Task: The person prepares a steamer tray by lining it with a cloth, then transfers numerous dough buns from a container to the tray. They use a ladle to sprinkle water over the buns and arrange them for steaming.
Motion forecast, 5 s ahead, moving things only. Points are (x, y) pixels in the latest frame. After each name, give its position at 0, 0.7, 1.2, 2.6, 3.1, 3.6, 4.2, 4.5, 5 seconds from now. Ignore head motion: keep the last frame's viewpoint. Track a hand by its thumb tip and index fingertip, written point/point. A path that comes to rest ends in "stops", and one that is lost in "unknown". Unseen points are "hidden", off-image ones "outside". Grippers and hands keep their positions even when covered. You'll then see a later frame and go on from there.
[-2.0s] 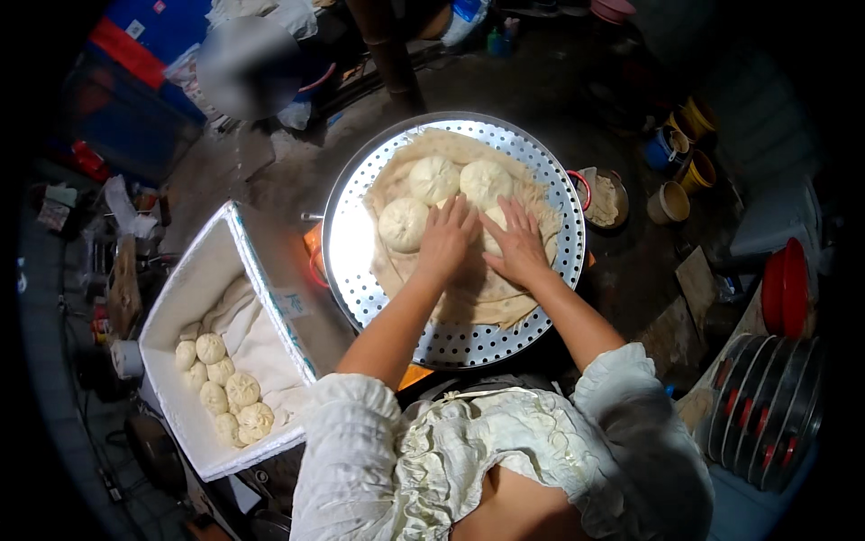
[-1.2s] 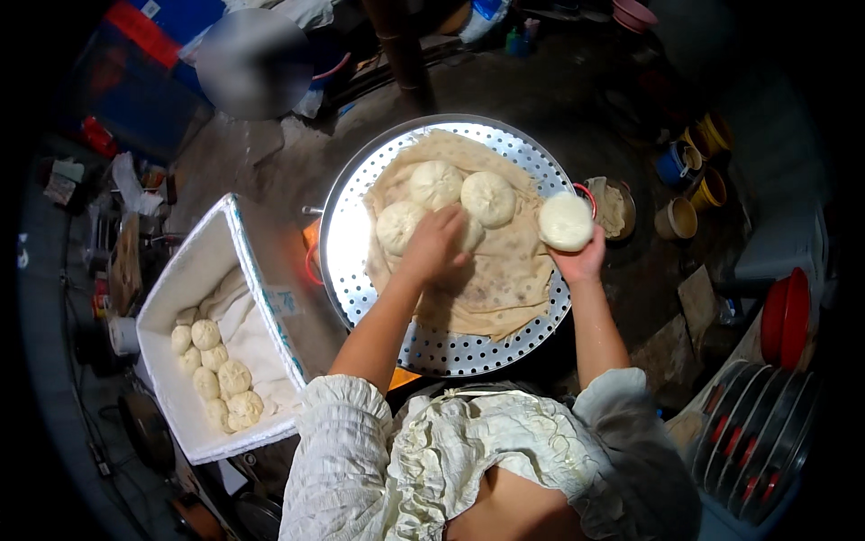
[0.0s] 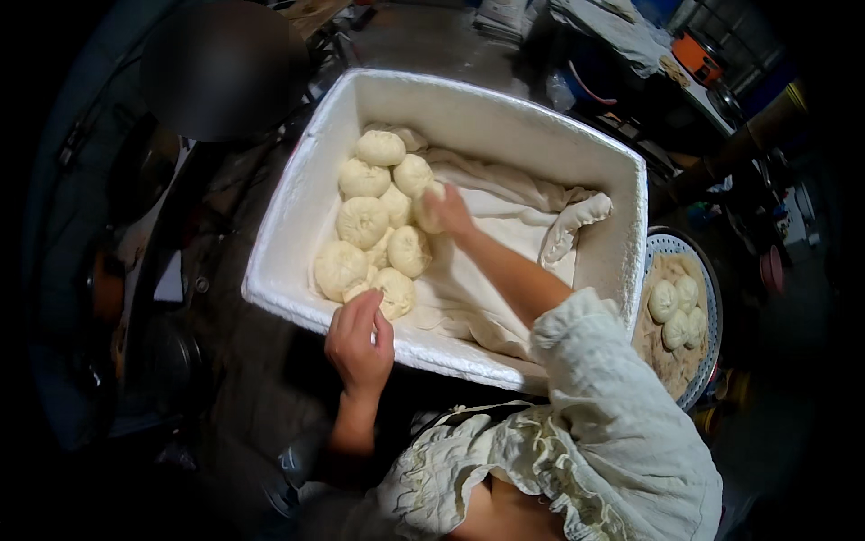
white pleated bun: (685, 292) (685, 292) (685, 292) (685, 292) (693, 293) (730, 310) (730, 310) (730, 310) (713, 311)
left hand: (379, 310)/(381, 294) (511, 330)/(509, 304) (552, 260)/(545, 240) (667, 334)/(684, 317) (653, 311)/(665, 290) (652, 309)/(668, 292) (657, 294)/(655, 284) (646, 315)/(660, 292) (673, 308)/(683, 294)
right hand: (428, 195)/(446, 186) (560, 240)/(560, 232) (670, 339)/(677, 322) (688, 339)/(694, 317) (675, 299)/(678, 279) (664, 332)/(677, 313) (673, 348)/(681, 328) (676, 349)/(687, 330) (685, 332)/(695, 315)

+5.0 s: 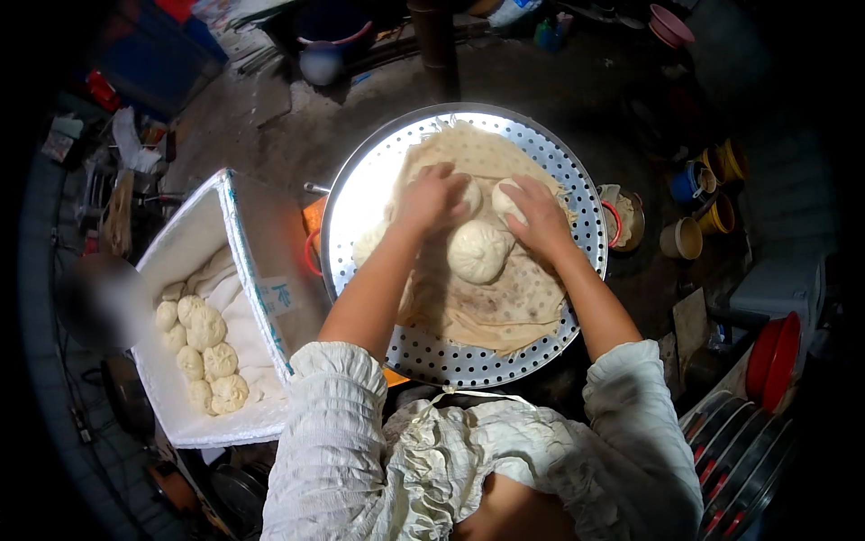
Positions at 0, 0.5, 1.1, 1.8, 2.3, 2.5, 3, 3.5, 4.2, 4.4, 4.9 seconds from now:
white pleated bun: (369, 249) (369, 249) (369, 249) (369, 249) (369, 249) (369, 249) (369, 249) (360, 226) (280, 277) (308, 263) (300, 271)
white pleated bun: (457, 197) (459, 196) (330, 146) (270, 380) (300, 364) (301, 362) hidden hidden (306, 362) stops
white pleated bun: (515, 202) (510, 209) (510, 209) (510, 209) (510, 209) (510, 209) (505, 204) (566, 193) (248, 241) (219, 263) (262, 247)
white pleated bun: (478, 252) (478, 254) (570, 242) (261, 309) (309, 319) (306, 313) hidden hidden (305, 316) stops
left hand: (465, 206)/(469, 178) (460, 205)/(466, 175) (282, 140)/(345, 110) (296, 333)/(319, 341) (334, 370)/(332, 358) (329, 372)/(333, 345) (329, 283)/(326, 238) (345, 207)/(350, 202) (277, 273)/(282, 261) (312, 269)/(307, 251) (310, 279)/(300, 265)
right hand: (509, 219)/(505, 188) (482, 280)/(483, 246) (614, 241)/(571, 209) (224, 284)/(239, 290) (306, 340)/(301, 320) (306, 342)/(300, 324) (481, 223)/(485, 181) (585, 187)/(574, 172) (219, 236)/(230, 216) (206, 275)/(208, 255) (270, 261)/(250, 248)

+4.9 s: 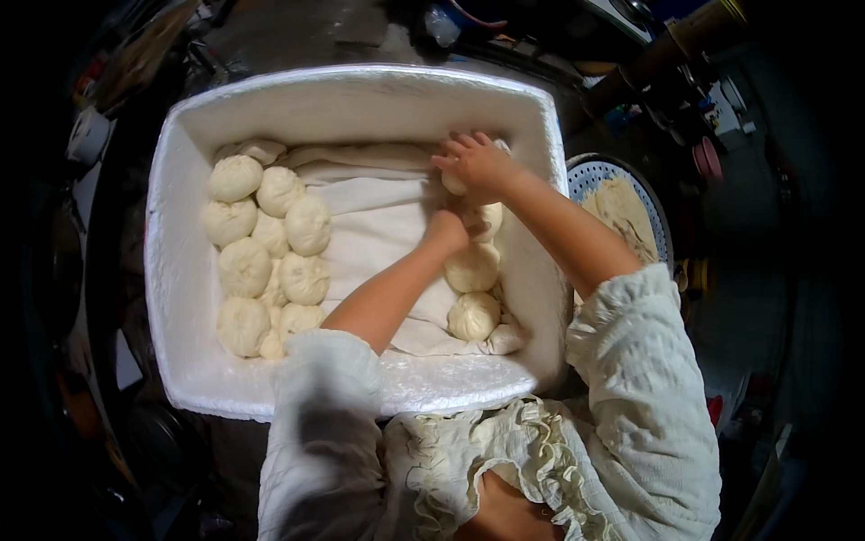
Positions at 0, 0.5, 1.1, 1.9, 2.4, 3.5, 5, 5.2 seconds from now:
perforated steel steamer tray with red handles: (615, 223) (615, 223) (615, 223) (615, 223) (567, 253) (697, 469) (662, 506) (662, 506)
beige steamer liner cloth: (619, 220) (619, 220) (589, 254) (661, 301) (606, 274) stops
white pleated bun: (472, 266) (468, 262) (446, 253) hidden hidden hidden hidden hidden
left hand: (488, 232)/(461, 211) (478, 270)/(456, 243) (443, 265)/(426, 230) (578, 344)/(580, 326) (522, 334)/(515, 322) (667, 293)/(678, 274) (638, 348)/(637, 331) (601, 385)/(604, 381)
right hand: (470, 193)/(444, 165) (609, 295)/(614, 271) (621, 271)/(637, 266) (737, 299)/(737, 298) (654, 283)/(652, 282) (632, 525)/(635, 526) outside outside

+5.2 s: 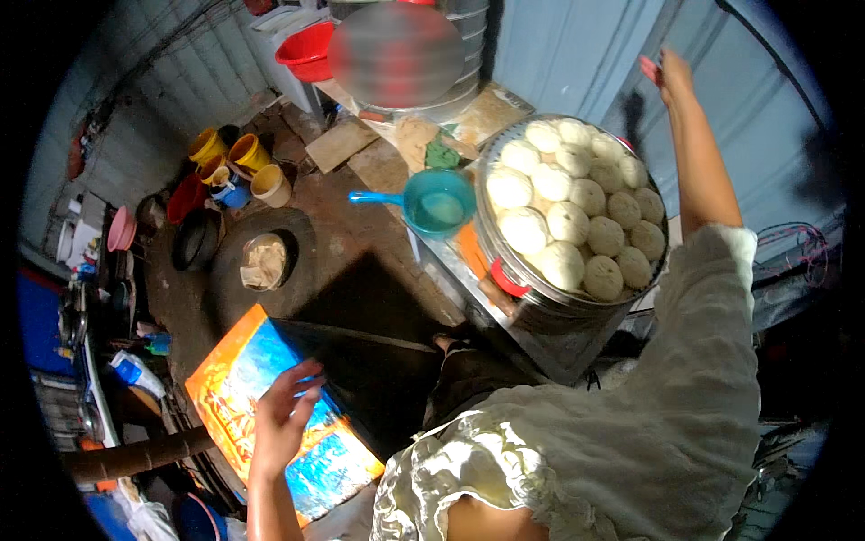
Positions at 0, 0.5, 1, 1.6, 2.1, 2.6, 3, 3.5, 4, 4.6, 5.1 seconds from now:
steel steamer tray full of buns: (574, 210) (574, 210) (565, 217) (567, 213) (586, 214) (559, 209) (573, 221) (566, 223) stops
white pleated bun: (603, 277) (603, 277) (603, 277) (603, 277) (603, 277) (603, 277) (603, 277) (603, 277) (603, 277) (614, 249) (633, 245)
white pleated bun: (632, 266) (632, 266) (632, 266) (632, 266) (632, 266) (632, 266) (632, 266) (632, 266) (632, 266) (608, 200) (623, 200)
left hand: (318, 391)/(312, 363) (495, 287)/(489, 287) (480, 278)/(473, 272) (473, 258)/(481, 253) (466, 237)/(478, 242) (483, 268)/(482, 262) (542, 339)/(559, 343) (554, 379)/(548, 388) (657, 230)/(640, 225) (622, 230)/(605, 227) (638, 229)/(630, 228)
right hand: (661, 43)/(661, 49) (704, 200)/(699, 207) (636, 162)/(635, 168) (632, 149)/(623, 154) (679, 144)/(671, 146) (596, 119)/(592, 120) (540, 123)/(542, 125) (533, 127)/(526, 132) (625, 162)/(617, 153) (621, 215)/(602, 199) (638, 214)/(625, 203)

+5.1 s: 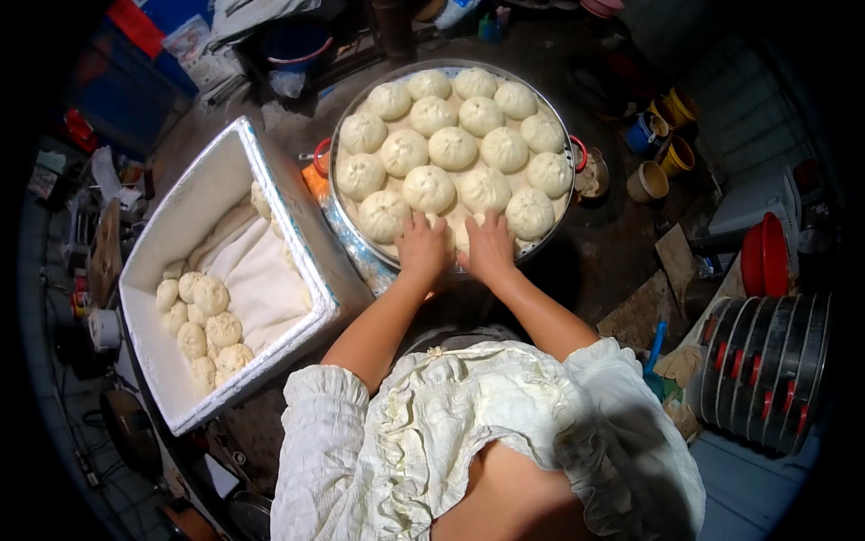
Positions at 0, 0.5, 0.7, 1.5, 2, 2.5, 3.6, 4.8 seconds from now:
left hand: (446, 252)/(442, 225) (424, 224)/(418, 212) (423, 230)/(420, 212) (429, 258)/(438, 226) (338, 252)/(345, 220) (310, 286)/(310, 254) (451, 204)/(441, 166) (452, 150)/(450, 121)
right hand: (464, 256)/(472, 227) (485, 237)/(491, 221) (487, 239)/(490, 216) (682, 377)/(680, 381) (649, 393)/(644, 403) (473, 231)/(469, 250) (465, 206)/(471, 177) (711, 312)/(703, 317)

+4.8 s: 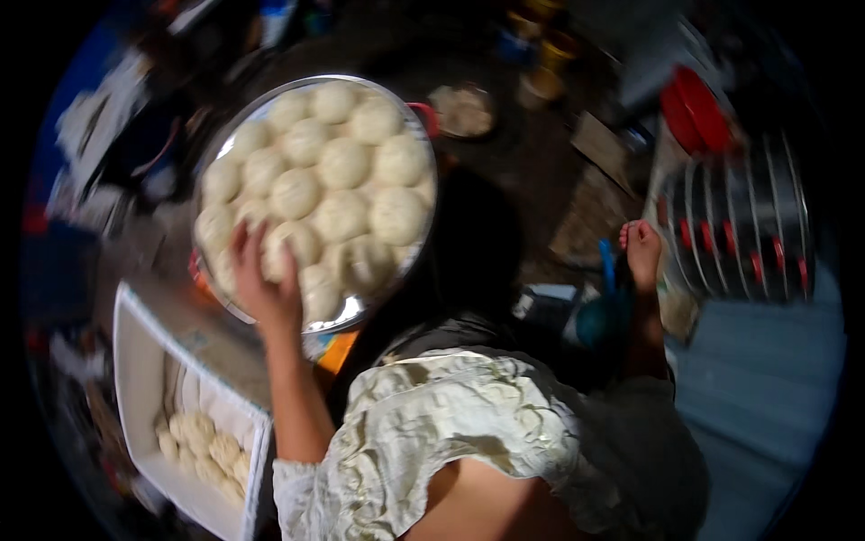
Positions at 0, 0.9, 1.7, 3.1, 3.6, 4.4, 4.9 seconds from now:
left hand: (284, 244)/(266, 221) (233, 369)/(217, 350) (231, 342)/(208, 315) (330, 157)/(325, 125) (303, 139)/(300, 122) (268, 122)/(279, 80) (289, 320)/(304, 271)
right hand: (632, 222)/(625, 229) (547, 203)/(553, 228) (378, 153)/(375, 139) (353, 155)/(356, 144) (345, 161)/(338, 140) (653, 305)/(662, 303) (597, 333)/(581, 335)

